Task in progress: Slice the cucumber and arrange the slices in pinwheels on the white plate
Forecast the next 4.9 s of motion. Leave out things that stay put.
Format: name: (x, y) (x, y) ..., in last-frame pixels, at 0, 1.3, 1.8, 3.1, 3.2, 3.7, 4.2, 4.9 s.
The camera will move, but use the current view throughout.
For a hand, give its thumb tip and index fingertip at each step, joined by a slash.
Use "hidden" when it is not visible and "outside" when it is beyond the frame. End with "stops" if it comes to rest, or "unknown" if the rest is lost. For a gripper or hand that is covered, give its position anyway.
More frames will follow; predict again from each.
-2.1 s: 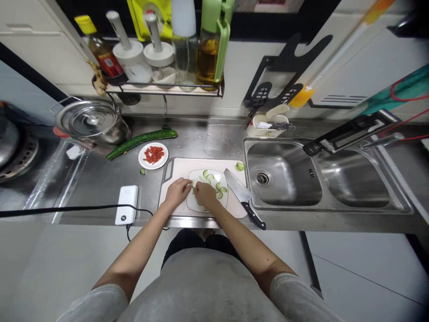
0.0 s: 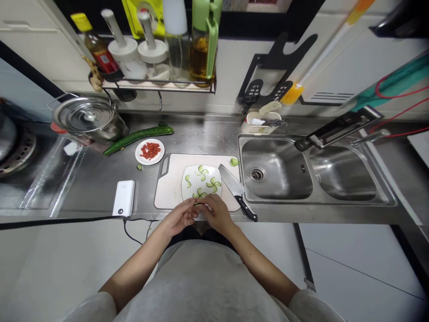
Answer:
half-moon cucumber slice: (198, 204) (192, 191) (188, 181) stops
left hand: (195, 200)/(198, 200) (191, 193)/(188, 187) (189, 183)/(186, 180) stops
right hand: (201, 204)/(197, 202) (194, 192)/(194, 193) (192, 181)/(192, 182) (191, 177)/(192, 179) stops

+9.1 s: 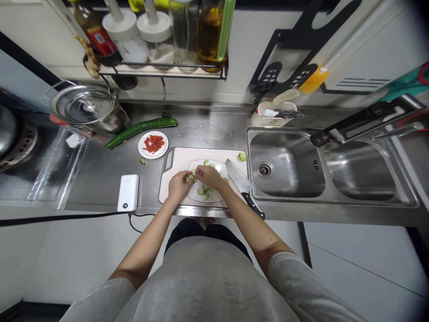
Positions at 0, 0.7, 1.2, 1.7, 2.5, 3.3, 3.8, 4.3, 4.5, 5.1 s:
left hand: (193, 179)/(192, 174) (193, 178)/(192, 175) (191, 176)/(192, 175) (192, 176)/(192, 174) (191, 177)/(191, 172) (192, 176)/(189, 170) (191, 175)/(188, 169) (192, 175)/(189, 169) (192, 174)/(189, 168) (182, 180)/(180, 176)
right hand: (197, 175)/(197, 175) (198, 173)/(197, 175) (198, 172)/(198, 173) (198, 172)/(198, 173) (198, 172)/(198, 173) (199, 172)/(198, 173) (200, 171)/(199, 174) (200, 172)/(199, 174) (204, 171)/(202, 172) (253, 173)/(251, 173)

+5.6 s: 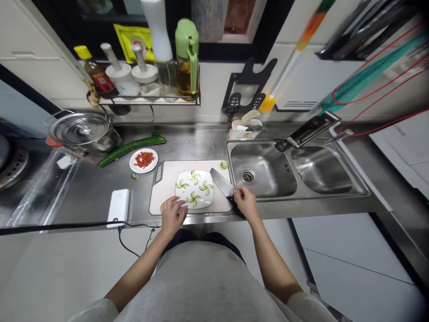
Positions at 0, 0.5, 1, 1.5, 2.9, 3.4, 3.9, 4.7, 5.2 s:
small red chili piece: hidden hidden hidden (141, 158) (193, 184) (196, 177) stops
left hand: (185, 206)/(184, 202) (176, 203)/(176, 198) (145, 176)/(144, 173) (141, 156)/(143, 155) (192, 185)/(190, 185) (188, 186)/(187, 188) (177, 192)/(176, 193) (176, 192)/(175, 193) (163, 177)/(161, 178)
right hand: (236, 190)/(234, 190) (230, 191)/(228, 192) (209, 179)/(210, 179) (213, 179)/(214, 180) (195, 185)/(192, 186) (198, 178)/(196, 179) (197, 176)/(196, 177) (196, 176)/(195, 176) (212, 165)/(210, 166)

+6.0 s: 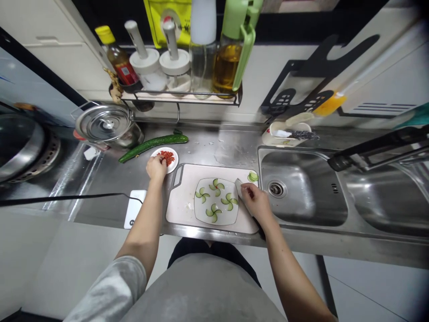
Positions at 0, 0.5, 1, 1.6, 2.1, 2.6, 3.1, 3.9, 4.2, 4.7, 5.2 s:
small red chili piece: hidden (164, 158) (183, 179) (220, 220) (233, 203) stops
right hand: (244, 189)/(241, 188) (244, 190)/(242, 189) (243, 194)/(240, 193) (223, 221)/(221, 221) (236, 204)/(234, 206) (236, 205)/(234, 207) (233, 203)/(231, 204) stops

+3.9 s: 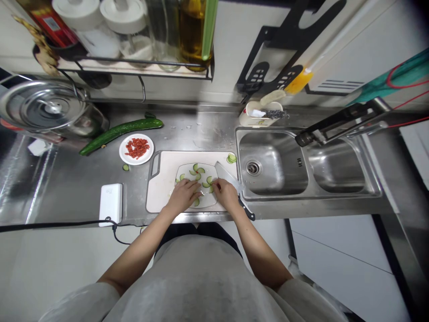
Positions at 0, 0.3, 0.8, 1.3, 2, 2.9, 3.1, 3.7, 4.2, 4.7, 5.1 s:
small red chili piece: hidden hidden hidden hidden hidden (135, 148) (134, 150) (191, 187) (194, 203) (196, 196) (194, 195)
left hand: (201, 193)/(202, 185) (200, 193)/(202, 185) (199, 192)/(200, 187) (200, 193)/(201, 189) (137, 153)/(138, 150) (143, 149)/(141, 149) (139, 147)/(139, 147) (191, 189)/(189, 187) (196, 207)/(194, 207) (185, 201)/(186, 199) (189, 196)/(190, 195)
right hand: (215, 185)/(213, 187) (214, 184)/(212, 186) (212, 184)/(211, 184) (215, 183)/(213, 184) (222, 178)/(221, 177) (224, 180)/(222, 179) (224, 181)/(223, 180) (194, 189)/(193, 189) (197, 204)/(196, 206) (198, 196)/(198, 197) (196, 196)/(197, 197)

